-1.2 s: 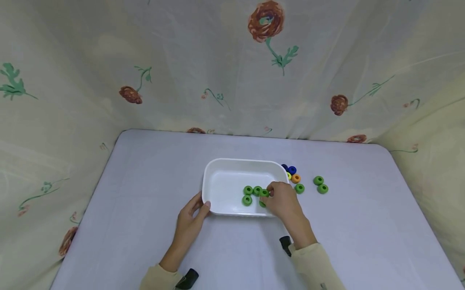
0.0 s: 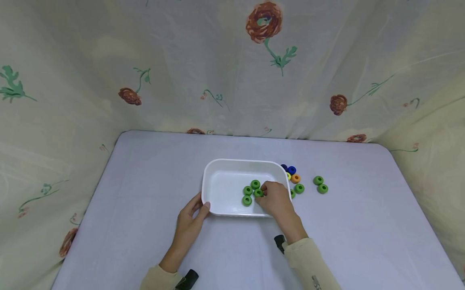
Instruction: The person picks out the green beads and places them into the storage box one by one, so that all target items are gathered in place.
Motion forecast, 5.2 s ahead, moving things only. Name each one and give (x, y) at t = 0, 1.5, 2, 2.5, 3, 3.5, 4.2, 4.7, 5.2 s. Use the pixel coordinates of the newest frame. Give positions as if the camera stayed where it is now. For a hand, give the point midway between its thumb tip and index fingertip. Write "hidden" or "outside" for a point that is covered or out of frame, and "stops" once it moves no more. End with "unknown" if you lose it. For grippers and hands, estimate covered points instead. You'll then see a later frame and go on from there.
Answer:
green bead: (293, 193) (293, 193) (293, 193) (292, 193) (293, 193) (297, 188) (274, 186) (268, 191) (263, 192)
right hand: (262, 192) (295, 190) (294, 192) (294, 192) (294, 191) (298, 185) (276, 183) (270, 189) (266, 191)

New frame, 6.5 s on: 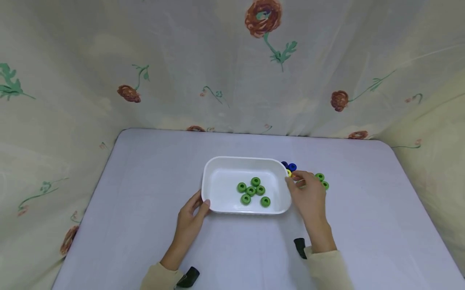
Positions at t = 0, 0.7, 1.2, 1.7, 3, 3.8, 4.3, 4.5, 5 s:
green bead: (325, 185) (325, 185) (324, 186) (323, 186) (308, 177) (272, 186) (269, 188) (268, 190) (261, 190)
right hand: (291, 175) (326, 184) (323, 185) (324, 185) (308, 176) (275, 185) (272, 188) (270, 188) (264, 190)

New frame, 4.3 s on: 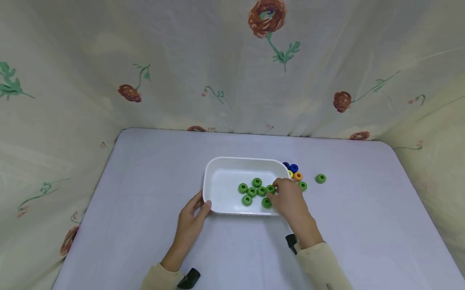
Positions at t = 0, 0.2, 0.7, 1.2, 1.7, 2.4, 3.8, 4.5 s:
green bead: (271, 189) (269, 191) (263, 191) (262, 192) stops
right hand: (273, 188) (272, 189) (265, 190) (264, 191) (265, 184) (310, 176) (303, 183) (305, 183)

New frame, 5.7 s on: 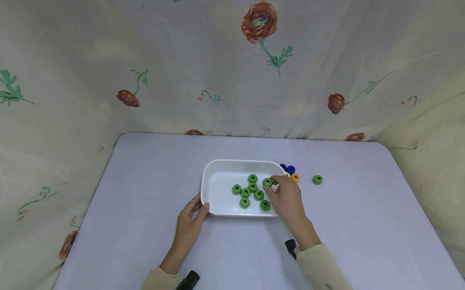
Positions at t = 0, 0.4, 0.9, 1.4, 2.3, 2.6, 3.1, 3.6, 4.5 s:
green bead: (267, 183) (261, 185) (258, 185) stops
right hand: (270, 180) (264, 183) (261, 183) (260, 181) (304, 175) (320, 179) stops

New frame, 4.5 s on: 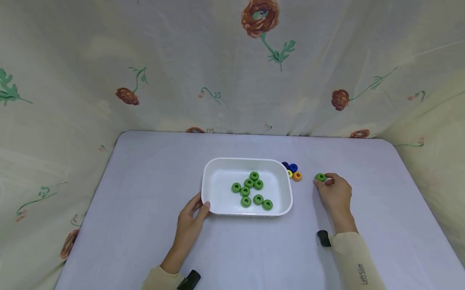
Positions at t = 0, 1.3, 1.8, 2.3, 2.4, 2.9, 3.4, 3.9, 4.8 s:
green bead: (320, 177) (320, 177) (319, 178) (322, 175) (321, 173) (302, 165) (272, 177) (264, 185) (263, 188)
right hand: (320, 176) (320, 176) (320, 177) (321, 173) (320, 171) (302, 166) (274, 177) (268, 184) (266, 188)

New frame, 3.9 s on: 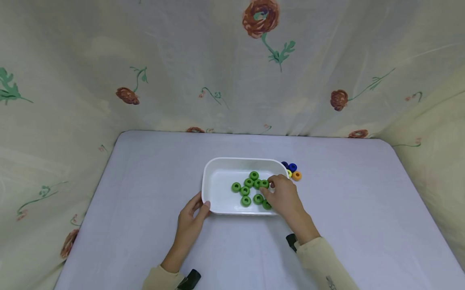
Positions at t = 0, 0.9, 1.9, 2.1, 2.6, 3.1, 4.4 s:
green bead: (264, 184) (263, 187) (257, 190) stops
right hand: (267, 184) (266, 187) (266, 184) (274, 179) (298, 179) (291, 181) (290, 179)

